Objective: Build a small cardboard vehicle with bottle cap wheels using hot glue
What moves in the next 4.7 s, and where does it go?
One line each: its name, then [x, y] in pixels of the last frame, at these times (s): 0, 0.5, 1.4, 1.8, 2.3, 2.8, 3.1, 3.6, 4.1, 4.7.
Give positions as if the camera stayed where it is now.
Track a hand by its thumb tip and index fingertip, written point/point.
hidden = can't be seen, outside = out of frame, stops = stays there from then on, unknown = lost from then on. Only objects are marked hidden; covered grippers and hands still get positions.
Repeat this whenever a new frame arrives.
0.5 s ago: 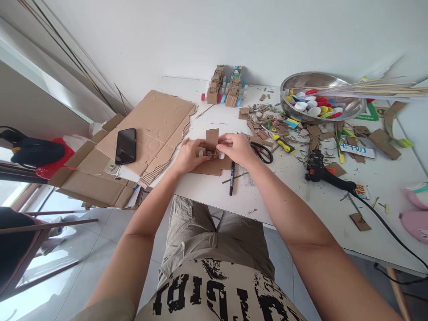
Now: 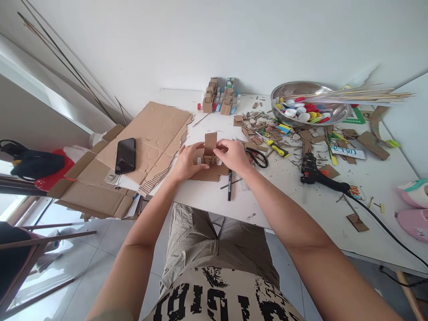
cardboard strip with red print: [211, 144] [213, 128] [210, 145] [209, 147] [209, 148] [220, 131] [222, 126] [217, 134] [229, 140] [225, 137]
left hand: [206, 164]/[203, 145] [206, 146]/[211, 134] [203, 166]/[204, 148] [203, 166]/[205, 152] [203, 165]/[207, 152] [208, 151]/[203, 139] [216, 139]/[210, 139] [216, 136]/[207, 139] [223, 139]/[212, 144] [226, 139]/[217, 140]
right hand: [210, 149]/[210, 151] [209, 139]/[209, 136] [209, 150]/[211, 152] [209, 152]/[210, 154] [210, 153]/[208, 155] [211, 138]/[211, 141] [212, 140]/[212, 140] [213, 139]/[210, 141] [214, 141]/[210, 142] [221, 132]/[214, 133]

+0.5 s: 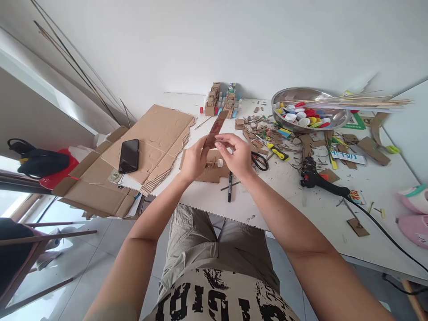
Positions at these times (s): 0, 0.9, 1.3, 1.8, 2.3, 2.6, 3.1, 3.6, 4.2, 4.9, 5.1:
cardboard strip with red print: [215, 131] [212, 147] [211, 149] [210, 150] [222, 134] [223, 129] [218, 137] [229, 143] [226, 140] [219, 145] [219, 146]
left hand: [208, 149]/[212, 137] [205, 168]/[205, 150] [205, 168]/[206, 154] [204, 167]/[209, 154] [210, 153]/[205, 142] [217, 141]/[212, 141] [217, 139]/[208, 141] [224, 142]/[214, 146] [227, 142]/[218, 143] [218, 146]/[214, 150] [217, 146]/[210, 153]
right hand: [211, 141]/[210, 139] [211, 152]/[213, 155] [211, 154]/[211, 156] [211, 156]/[209, 157] [213, 141]/[213, 144] [214, 142]/[213, 142] [215, 141]/[211, 143] [215, 143]/[212, 145] [223, 135]/[215, 135] [212, 140]/[219, 147] [212, 140]/[217, 146]

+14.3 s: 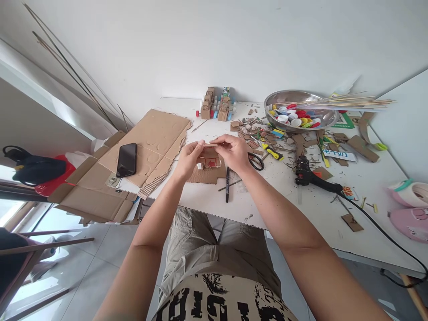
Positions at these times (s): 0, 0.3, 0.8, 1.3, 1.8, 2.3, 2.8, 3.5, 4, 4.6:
cardboard strip with red print: [211, 150] [211, 152] [211, 154] [211, 157] [209, 148] [211, 146] [210, 142] [212, 150] [212, 160] [211, 163]
left hand: [206, 137]/[203, 149] [211, 146]/[201, 149] [210, 147]/[202, 150] [212, 152]/[201, 159] [210, 146]/[198, 154] [202, 143]/[203, 150] [202, 146]/[199, 143] [202, 149]/[199, 150] [197, 149]/[191, 151] [199, 154]/[196, 154]
right hand: [207, 146]/[208, 147] [207, 142]/[205, 146] [202, 143]/[210, 150] [198, 148]/[206, 153] [201, 150]/[207, 149] [208, 142]/[209, 147] [214, 140]/[206, 142] [203, 159]/[203, 150] [203, 164]/[202, 154] [203, 166]/[202, 158]

